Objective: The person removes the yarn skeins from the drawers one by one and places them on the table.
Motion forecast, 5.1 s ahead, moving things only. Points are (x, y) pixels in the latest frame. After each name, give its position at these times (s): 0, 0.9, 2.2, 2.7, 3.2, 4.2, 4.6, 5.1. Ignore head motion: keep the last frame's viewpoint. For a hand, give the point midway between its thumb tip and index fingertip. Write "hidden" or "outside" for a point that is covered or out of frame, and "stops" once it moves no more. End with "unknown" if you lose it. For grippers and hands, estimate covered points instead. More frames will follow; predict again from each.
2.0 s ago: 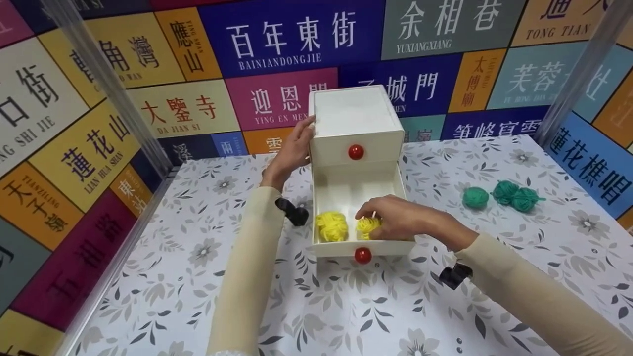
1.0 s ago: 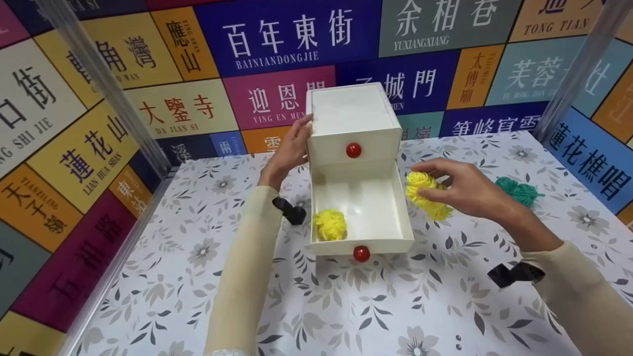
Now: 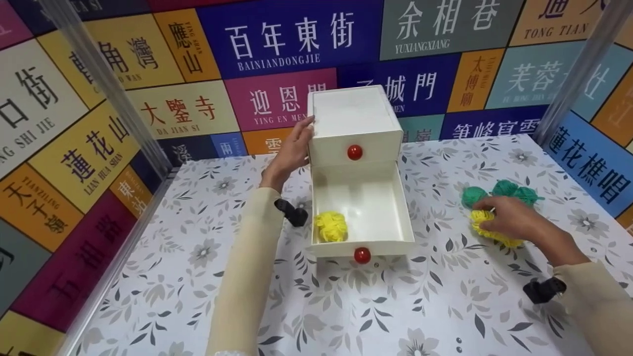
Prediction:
round yellow yarn ball: (331, 227) (331, 227) (331, 227) (331, 227) (331, 227) (332, 223) (344, 210) (379, 208)
right hand: (480, 212) (453, 201) (387, 203) (366, 212) (347, 218) (339, 219) (350, 208) (381, 205)

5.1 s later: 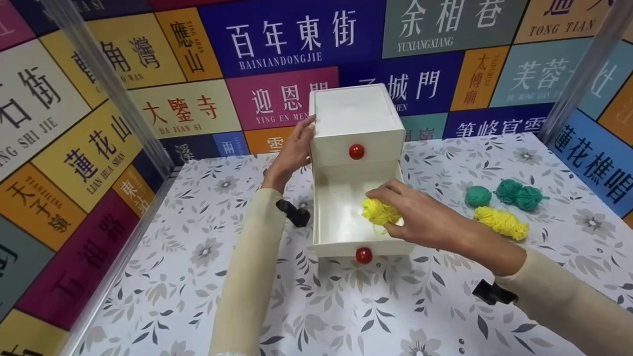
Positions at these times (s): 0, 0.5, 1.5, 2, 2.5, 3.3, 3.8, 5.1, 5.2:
round yellow yarn ball: (381, 209) (443, 189) (538, 194) (543, 206) (549, 219) stops
right hand: (383, 205) (442, 185) (543, 190) unknown

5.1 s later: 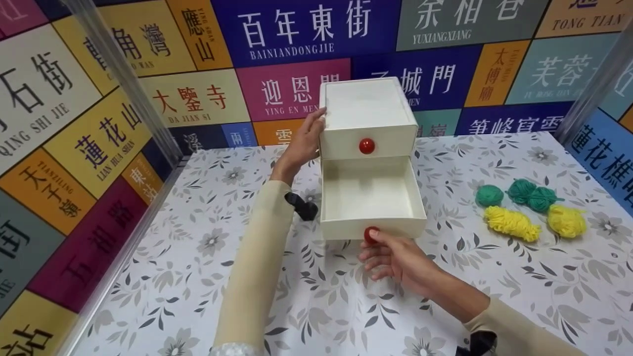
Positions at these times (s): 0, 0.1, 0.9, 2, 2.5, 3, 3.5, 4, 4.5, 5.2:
white middle drawer with red knob: (371, 198) (372, 196) (369, 185) (366, 172) stops
white bottom drawer with red knob: hidden hidden hidden (362, 193) (362, 193) (362, 193) (365, 192) (365, 193) (366, 200) (367, 212)
right hand: (370, 235) (371, 232) (368, 206) (366, 178) (366, 174) (366, 195) (369, 193) (367, 192) (369, 208) (371, 232)

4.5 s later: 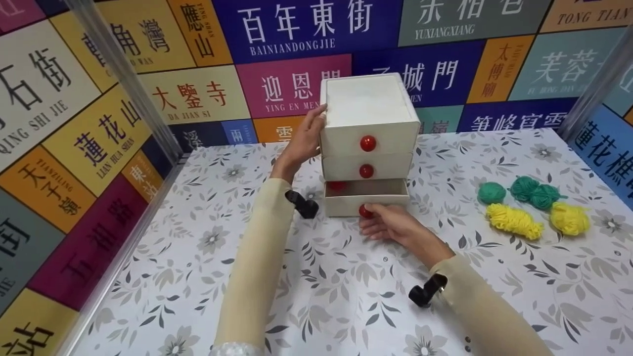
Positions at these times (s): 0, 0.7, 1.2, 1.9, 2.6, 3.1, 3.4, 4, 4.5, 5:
white bottom drawer with red knob: (367, 198) (368, 209) (370, 219) (371, 229) stops
round pink yarn ball: hidden (370, 206) (370, 206) (370, 206) (370, 206) (370, 206) (370, 206) (368, 210) (374, 218) (381, 222)
right hand: (370, 206) (373, 230) (375, 249) (377, 271) (377, 270) (378, 230) (369, 204) (374, 215) (378, 214) (380, 217)

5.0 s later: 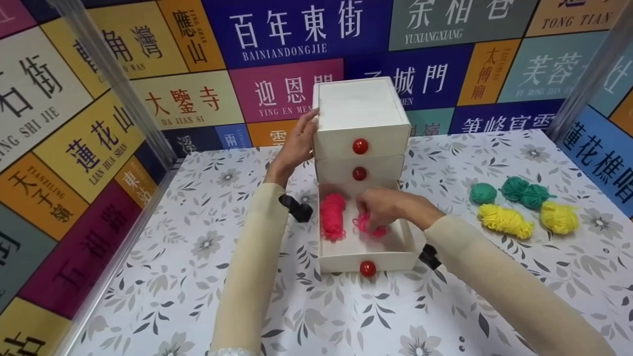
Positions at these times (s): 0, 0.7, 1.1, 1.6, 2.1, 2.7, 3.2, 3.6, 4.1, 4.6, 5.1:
round pink yarn ball: (371, 223) (426, 209) (488, 236) (515, 249) stops
right hand: (374, 219) (432, 204) (489, 231) (512, 241) (474, 211) (413, 193) (373, 196) (360, 200) (341, 206) (340, 214) (344, 209)

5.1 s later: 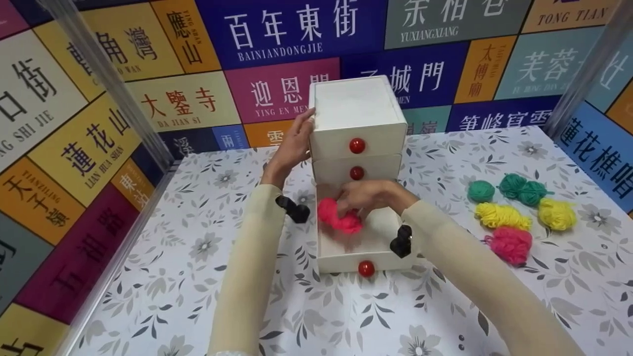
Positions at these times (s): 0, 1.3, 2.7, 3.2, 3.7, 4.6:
long red-pink yarn skein: (339, 216) (451, 202) hidden hidden (582, 255) (582, 255)
right hand: (342, 209) (456, 191) unknown

